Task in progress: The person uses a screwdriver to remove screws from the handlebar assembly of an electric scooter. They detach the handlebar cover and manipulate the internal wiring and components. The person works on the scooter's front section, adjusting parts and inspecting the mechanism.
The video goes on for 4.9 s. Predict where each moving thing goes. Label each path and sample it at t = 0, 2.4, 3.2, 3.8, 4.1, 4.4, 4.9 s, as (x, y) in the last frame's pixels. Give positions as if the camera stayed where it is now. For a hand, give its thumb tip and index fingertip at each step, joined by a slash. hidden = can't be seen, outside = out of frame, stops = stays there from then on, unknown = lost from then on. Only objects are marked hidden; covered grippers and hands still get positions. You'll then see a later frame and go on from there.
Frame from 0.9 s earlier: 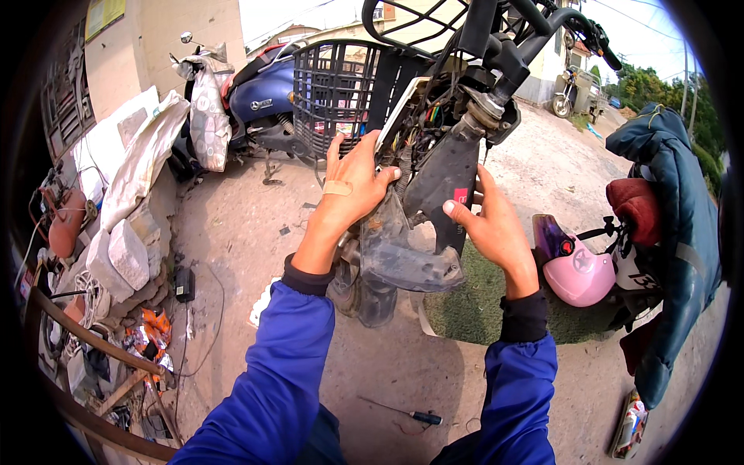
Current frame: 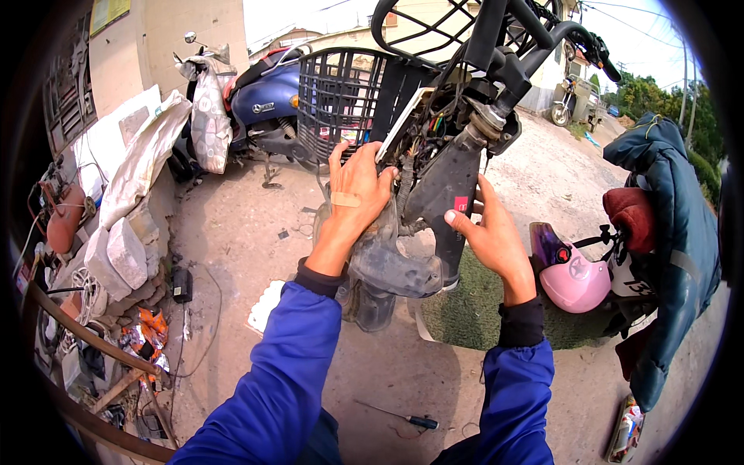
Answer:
left hand: (392, 168)/(378, 145) (218, 378)/(214, 375) (311, 431)/(310, 425) (298, 442)/(299, 439) (262, 457)/(262, 458) (255, 447)/(252, 441) (327, 459)/(326, 451)
right hand: (450, 214)/(472, 174) (492, 293)/(493, 287) (364, 394)/(349, 378) (382, 409)/(373, 397) (385, 406)/(379, 396) (387, 406)/(379, 394) (394, 405)/(382, 394)

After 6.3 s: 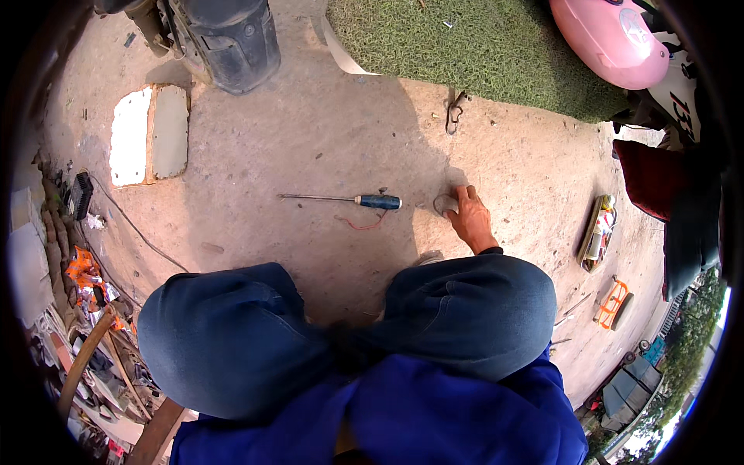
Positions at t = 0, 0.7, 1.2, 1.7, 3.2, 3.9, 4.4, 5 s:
thin black wire loop: (444, 205) (410, 241) (410, 236) (420, 214) (279, 204) (285, 218) (263, 205) (244, 223)
short red wire: (364, 227) (364, 227) (315, 208) (217, 259) (258, 213) (246, 200) (266, 194) (238, 218)
left hand: (259, 264)/(258, 256) (332, 233)/(345, 223) (304, 228)/(304, 223) (238, 258)/(240, 260) (245, 196)/(248, 202) (243, 203)/(250, 196) (270, 208)/(268, 199) (239, 224)/(243, 219)
right hand: (448, 211)/(456, 193) (409, 249)/(411, 238) (412, 241)/(414, 235) (425, 201)/(423, 196) (292, 158)/(310, 165) (296, 190)/(307, 193) (269, 211)/(266, 197) (262, 234)/(285, 241)

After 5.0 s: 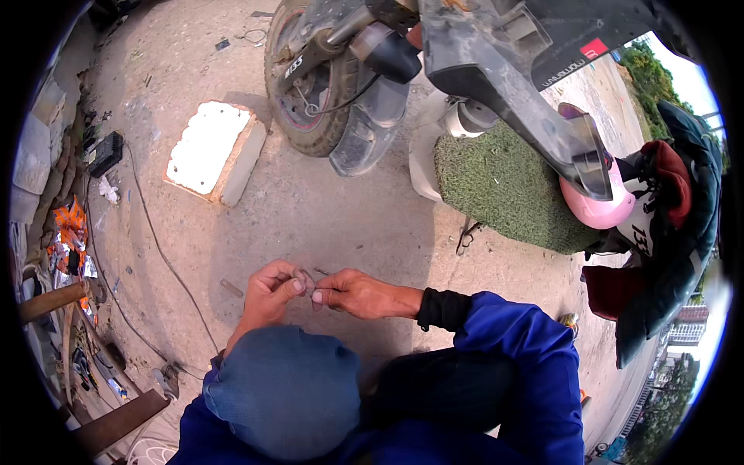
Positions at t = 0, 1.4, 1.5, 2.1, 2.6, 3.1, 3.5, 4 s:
thin black wire loop: (309, 282) hidden hidden (323, 236) hidden hidden hidden hidden
left hand: (297, 281)/(298, 278) (315, 212)/(321, 203) (316, 213)/(324, 205) (320, 215)/(322, 208) (327, 221)/(328, 206) (308, 210)/(314, 212) (304, 220)/(308, 216) (301, 221)/(311, 226)
right hand: (314, 296)/(326, 308) (320, 192)/(321, 194) (333, 190)/(333, 194) (321, 228)/(326, 243) (321, 218)/(322, 218) (306, 196)/(313, 192) (322, 218)/(325, 207) (327, 248)/(321, 253)

